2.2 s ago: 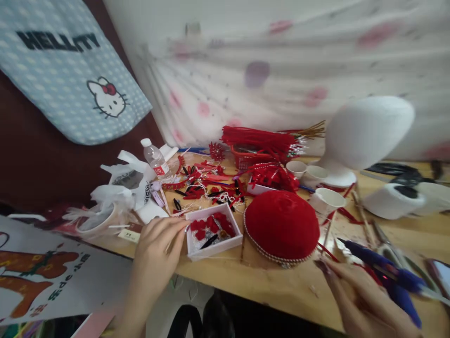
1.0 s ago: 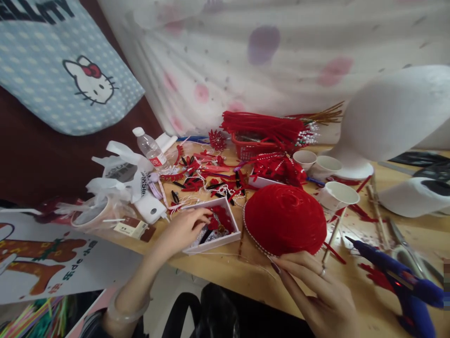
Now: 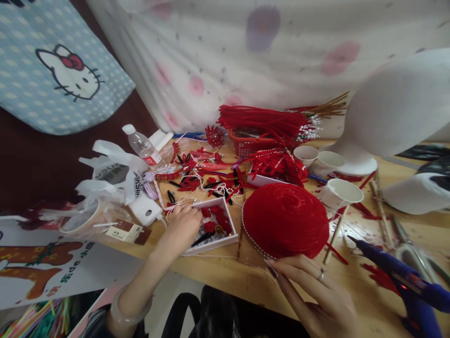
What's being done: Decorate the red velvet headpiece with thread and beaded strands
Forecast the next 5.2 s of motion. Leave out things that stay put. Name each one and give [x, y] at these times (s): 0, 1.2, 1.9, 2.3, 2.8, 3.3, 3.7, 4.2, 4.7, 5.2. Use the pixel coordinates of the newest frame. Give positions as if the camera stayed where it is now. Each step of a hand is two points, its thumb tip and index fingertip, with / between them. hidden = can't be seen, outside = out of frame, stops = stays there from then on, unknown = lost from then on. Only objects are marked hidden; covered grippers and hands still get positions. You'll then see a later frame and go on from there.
white thread: [224, 257] [252, 243] [254, 247] [256, 247] [256, 255] [256, 255] [259, 254] [230, 252] [223, 248] [198, 249]
small clear crystal ornament: hidden [238, 240] [238, 243] [239, 243] [236, 250] [238, 253] [248, 263] [254, 267] [296, 237] [280, 215]
left hand: [198, 220]/[201, 227] [247, 230]/[249, 231] [251, 235]/[252, 234] [252, 238]/[251, 238] [256, 251]/[252, 250] [256, 252]/[248, 260] [261, 252]/[250, 260] [211, 230]/[208, 241] [171, 242]/[179, 248] [155, 254]/[161, 257]
right hand: [282, 267]/[270, 265] [261, 253]/[255, 257] [261, 255]/[256, 258] [261, 254]/[256, 258] [260, 261]/[253, 261] [263, 260]/[253, 257] [262, 256]/[260, 262] [255, 266]/[260, 271] [280, 246]/[283, 242] [244, 227]/[242, 227]

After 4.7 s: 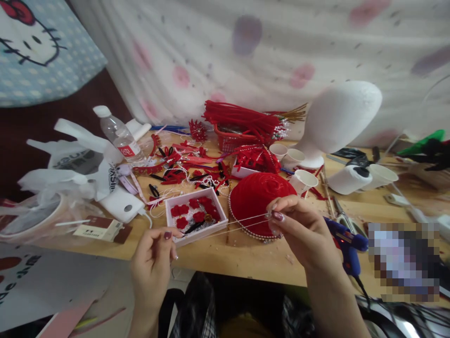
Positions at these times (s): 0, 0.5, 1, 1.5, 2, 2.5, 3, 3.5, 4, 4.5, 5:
white thread: [224, 226] [200, 231] [240, 226] [291, 232] [275, 239] [273, 211] [286, 207] [276, 203] [265, 214] [264, 224] [260, 228]
small clear crystal ornament: [272, 221] [260, 203] [281, 193] [267, 243] stops
left hand: [168, 230]/[174, 236] [146, 247]/[151, 252] [206, 253]/[206, 266] [248, 240]/[233, 250] [198, 212]/[193, 221] [239, 176]/[240, 191] [280, 198]/[276, 218] [263, 191]/[262, 194] [272, 218]/[268, 212] [264, 219]/[255, 214] [259, 215]/[256, 216]
right hand: [274, 214]/[275, 212] [250, 199]/[249, 198] [287, 188]/[286, 180] [401, 200]/[436, 196] [443, 276]/[428, 265] [328, 245]/[326, 236] [299, 208]/[285, 230] [287, 211]/[272, 235] [272, 228]/[256, 233] [271, 235]/[251, 238] [264, 238]/[247, 243]

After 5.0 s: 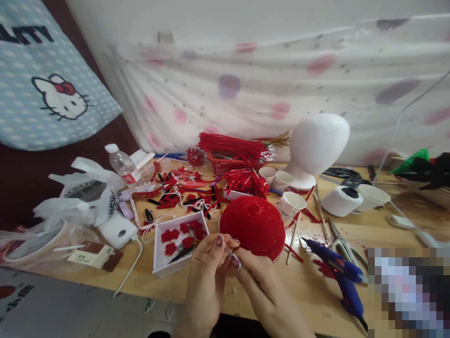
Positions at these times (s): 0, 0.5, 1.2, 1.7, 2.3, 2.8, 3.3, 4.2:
white thread: [229, 252] [239, 272] [247, 244] [252, 253] [260, 264] [251, 285] [245, 281] [233, 289]
left hand: [224, 238]/[228, 240] [235, 243]/[239, 245] [246, 252]/[249, 264] [253, 253]/[248, 270] [216, 251]/[215, 254] unknown
right hand: [232, 263]/[217, 267] [239, 255]/[225, 256] [252, 248]/[239, 252] [253, 249]/[247, 253] [329, 246]/[319, 261] [293, 283]/[295, 295] [279, 282]/[279, 296] [275, 291]/[275, 303]

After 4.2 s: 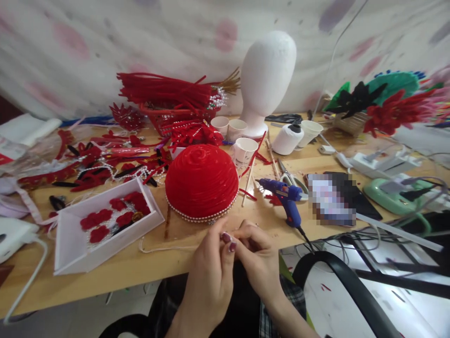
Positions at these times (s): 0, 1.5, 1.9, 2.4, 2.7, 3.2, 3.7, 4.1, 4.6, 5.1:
white thread: [179, 248] [179, 246] [193, 237] [194, 235] [192, 237] stops
blue hot glue gun: [285, 192] [285, 192] [284, 192] [306, 225] [289, 224] [284, 223] stops
left hand: [229, 239]/[228, 218] [225, 239]/[226, 243] [242, 233]/[248, 235] [236, 235]/[249, 235] stops
right hand: [227, 232]/[228, 243] [353, 258]/[340, 257] [286, 200]/[287, 196] [311, 238]/[306, 230] [297, 238]/[292, 227] [294, 237]/[289, 226] [295, 239]/[289, 229] [300, 236]/[293, 228] [299, 238]/[293, 231] [298, 234]/[291, 228]

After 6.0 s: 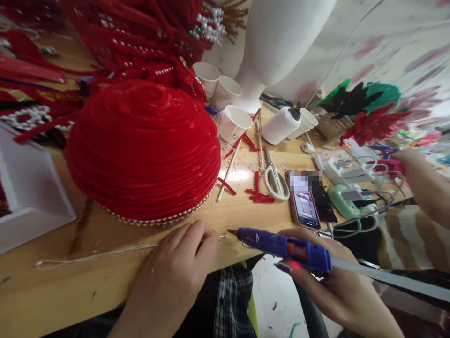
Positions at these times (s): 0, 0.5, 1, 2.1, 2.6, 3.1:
blue hot glue gun: [285, 249] [284, 257] [302, 188] [268, 187] stops
right hand: [284, 254]/[276, 244] [287, 264]/[280, 263] [292, 184]/[290, 202] unknown

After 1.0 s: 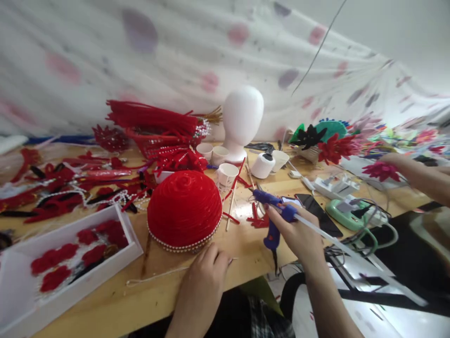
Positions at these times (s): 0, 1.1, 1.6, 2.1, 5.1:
white thread: [172, 271] [212, 289] [229, 288] [203, 293] [170, 275]
blue hot glue gun: [276, 208] [258, 212] stops
left hand: [225, 260]/[229, 266] [226, 299]/[213, 293] unknown
right hand: [268, 207]/[274, 220] [224, 289]/[217, 287] [241, 278]/[240, 290] [282, 263]/[266, 298] [176, 277]/[165, 293]

